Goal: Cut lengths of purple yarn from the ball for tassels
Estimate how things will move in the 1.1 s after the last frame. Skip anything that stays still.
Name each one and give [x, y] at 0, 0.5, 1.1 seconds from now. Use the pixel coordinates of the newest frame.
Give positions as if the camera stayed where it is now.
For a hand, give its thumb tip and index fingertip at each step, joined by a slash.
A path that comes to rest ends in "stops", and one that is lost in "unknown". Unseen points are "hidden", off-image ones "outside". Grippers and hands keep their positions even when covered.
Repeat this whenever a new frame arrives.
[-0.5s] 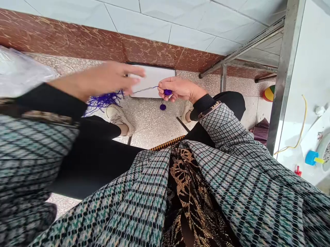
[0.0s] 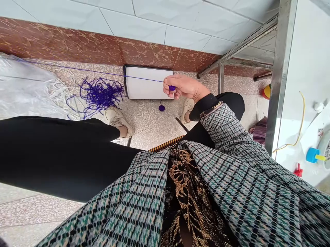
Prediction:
small purple yarn ball: [172, 89] [163, 92] [163, 79]
loose purple yarn strand: [103, 73] [150, 89] [159, 85]
right hand: [160, 83]/[166, 88] [150, 84]/[156, 92] [159, 77]/[161, 76]

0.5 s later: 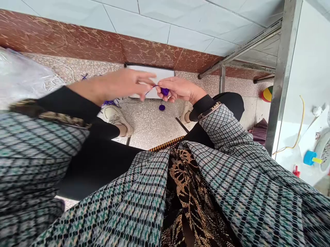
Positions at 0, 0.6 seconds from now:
small purple yarn ball: [164, 91] [164, 78]
loose purple yarn strand: [151, 89] [160, 84]
right hand: [151, 83]/[157, 92] [160, 76]/[162, 75]

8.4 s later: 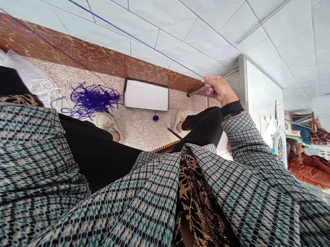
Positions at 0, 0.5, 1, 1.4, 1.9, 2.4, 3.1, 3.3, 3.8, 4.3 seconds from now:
round purple yarn ball: [156, 118] [156, 118] [156, 118] [156, 118] [156, 118] [154, 123] [142, 108] [145, 97] [152, 104] [165, 99]
loose purple yarn strand: [139, 41] [116, 48] [147, 97] [149, 98] [145, 107] [140, 111] [136, 92] [141, 83] [147, 82] [136, 80]
right hand: [199, 76]/[204, 82] [198, 88]/[200, 91] [156, 94]/[157, 98] [159, 99]/[161, 102] [139, 108]/[147, 111] [150, 124]/[152, 123] [145, 113]/[139, 108] [143, 104]/[140, 96] [141, 97]/[147, 94] [160, 102]/[155, 89]

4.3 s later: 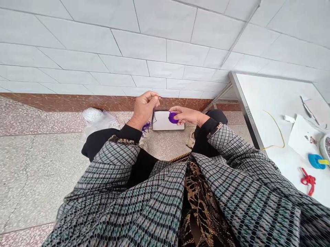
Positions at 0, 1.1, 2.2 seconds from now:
round purple yarn ball: [173, 118] [162, 93] [161, 88]
loose purple yarn strand: [154, 110] [153, 108] [145, 111]
left hand: [158, 99]/[159, 101] [159, 90]/[156, 92] [157, 95]/[159, 99]
right hand: [171, 121]/[167, 113] [161, 98]/[155, 90] [156, 90]/[159, 88]

